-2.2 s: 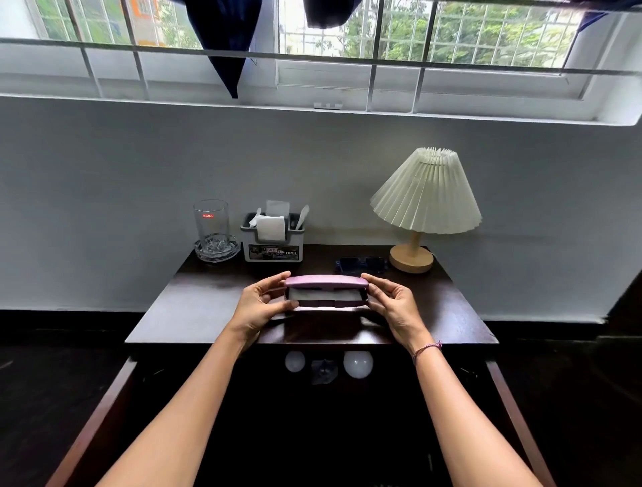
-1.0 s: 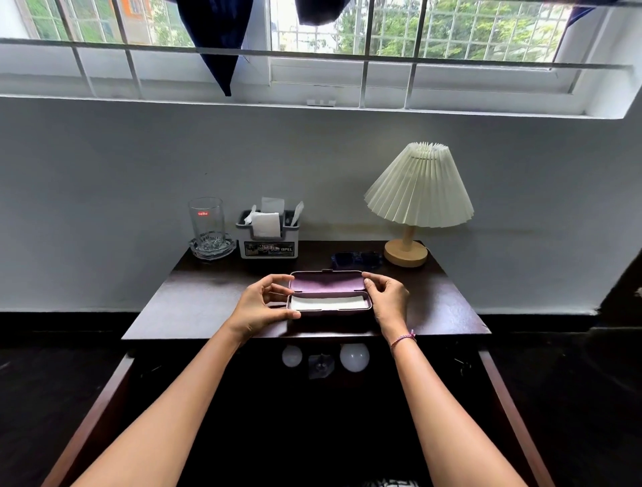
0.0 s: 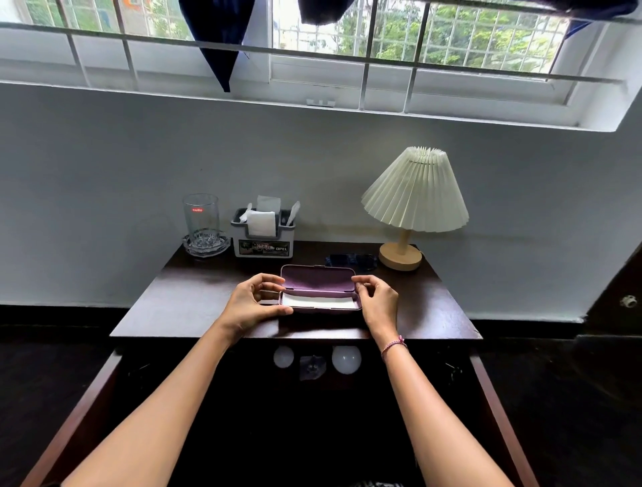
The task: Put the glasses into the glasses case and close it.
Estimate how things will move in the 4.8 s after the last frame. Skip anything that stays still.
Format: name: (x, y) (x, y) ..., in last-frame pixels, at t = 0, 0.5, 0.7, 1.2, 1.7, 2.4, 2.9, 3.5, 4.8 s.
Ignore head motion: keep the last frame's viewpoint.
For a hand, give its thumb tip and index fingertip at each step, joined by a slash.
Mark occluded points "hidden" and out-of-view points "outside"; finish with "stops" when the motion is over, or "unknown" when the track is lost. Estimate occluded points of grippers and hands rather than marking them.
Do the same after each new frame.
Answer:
blue-framed glasses: (351, 262) (351, 262) (351, 262) (345, 261) (345, 261) (341, 265) (340, 265) (324, 248) (311, 300)
right hand: (359, 284)/(354, 278) (361, 250)/(359, 247) (362, 250)/(354, 245) (355, 250)/(355, 247) (354, 258)/(351, 255) (355, 272)/(349, 268) (346, 261)/(345, 255) (331, 239)/(331, 237) (315, 293)/(314, 286)

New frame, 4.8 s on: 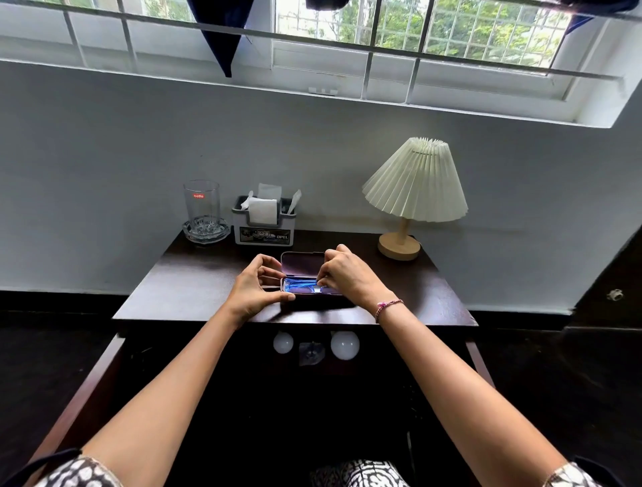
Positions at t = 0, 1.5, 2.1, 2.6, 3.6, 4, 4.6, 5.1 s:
left hand: (293, 300)/(280, 270) (291, 295)/(266, 251) (292, 283)/(275, 246) (288, 273)/(280, 249) (287, 278)/(286, 265) (287, 278)/(286, 265) (290, 281)/(290, 264) (292, 284)/(290, 266)
right hand: (317, 279)/(316, 273) (358, 264)/(358, 261) (353, 269)/(352, 262) (337, 284)/(345, 259) (336, 280)/(342, 263) (336, 281)/(343, 264) stops

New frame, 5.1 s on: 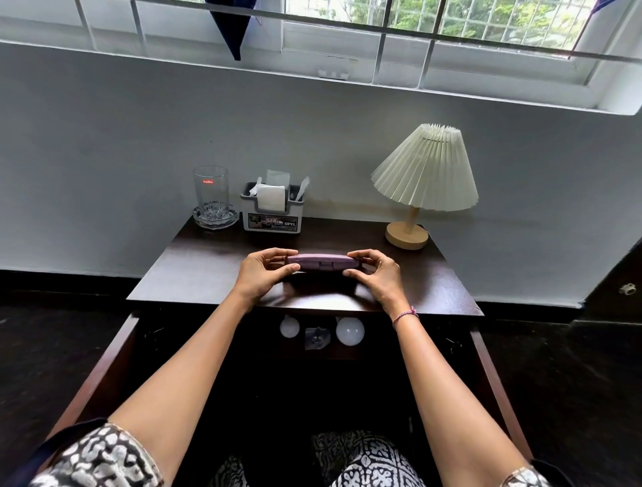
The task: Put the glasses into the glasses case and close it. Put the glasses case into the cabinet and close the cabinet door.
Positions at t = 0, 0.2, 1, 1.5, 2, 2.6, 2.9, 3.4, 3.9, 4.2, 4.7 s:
purple glasses case: (324, 263) (324, 264) (316, 266) (282, 298) (259, 333) (250, 347) (248, 343) (244, 338) (247, 330) stops
left hand: (299, 270)/(297, 253) (299, 273)/(298, 254) (290, 282)/(287, 264) (244, 313)/(237, 295) (224, 352)/(215, 333) (213, 360)/(211, 347) (215, 354)/(215, 338) (236, 367)/(239, 329) (234, 343)/(239, 321) (236, 346)/(241, 339) (235, 341)/(240, 337)
right hand: (343, 273)/(349, 255) (342, 269)/(348, 255) (338, 275)/(347, 259) (304, 312)/(317, 295) (281, 349)/(294, 333) (276, 355)/(279, 339) (278, 354)/(274, 336) (265, 378)/(262, 346) (267, 346)/(258, 321) stops

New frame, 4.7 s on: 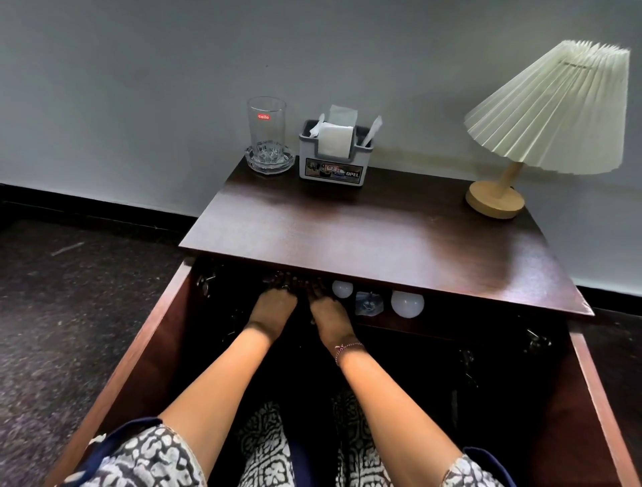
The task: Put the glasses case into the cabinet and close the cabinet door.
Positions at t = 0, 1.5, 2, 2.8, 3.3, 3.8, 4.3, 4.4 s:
brown wooden cabinet door: (146, 377) (146, 377) (146, 377) (146, 377) (146, 382) (161, 380) (216, 372) (225, 369)
brown wooden cabinet door: (582, 432) (582, 432) (582, 432) (582, 432) (567, 463) (535, 446) (509, 422) (506, 419)
left hand: (284, 296)/(288, 291) (320, 359)/(304, 292) outside/(283, 382) outside/(118, 463) outside/(82, 461) (93, 446)/(88, 436) (220, 425)/(210, 429) (235, 419)/(230, 426)
right hand: (320, 304)/(308, 275) (336, 358)/(346, 304) outside/(434, 425) outside outside outside outside/(509, 477) outside/(499, 470)

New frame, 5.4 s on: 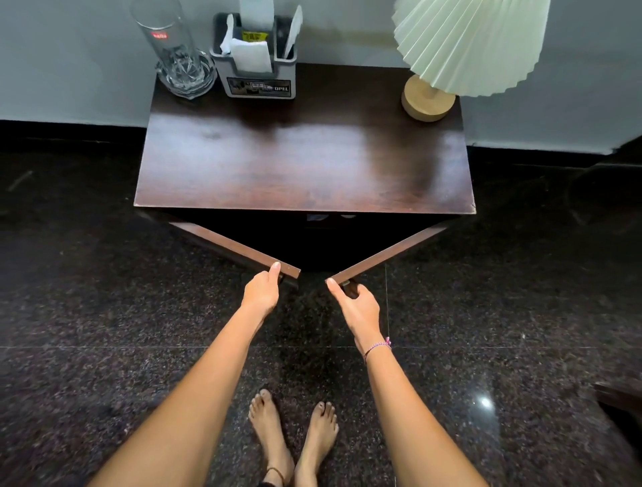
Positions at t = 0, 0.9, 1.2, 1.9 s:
brown wooden cabinet door: (237, 252) (243, 247) (254, 240) (247, 231)
brown wooden cabinet door: (385, 257) (375, 248) (367, 243) (375, 233)
left hand: (272, 263)/(273, 280) (270, 273)/(269, 279) (273, 259)/(273, 265) (282, 240)/(277, 246)
right hand: (330, 283)/(346, 285) (344, 274)/(342, 267) (343, 261)/(345, 259) (331, 241)/(338, 241)

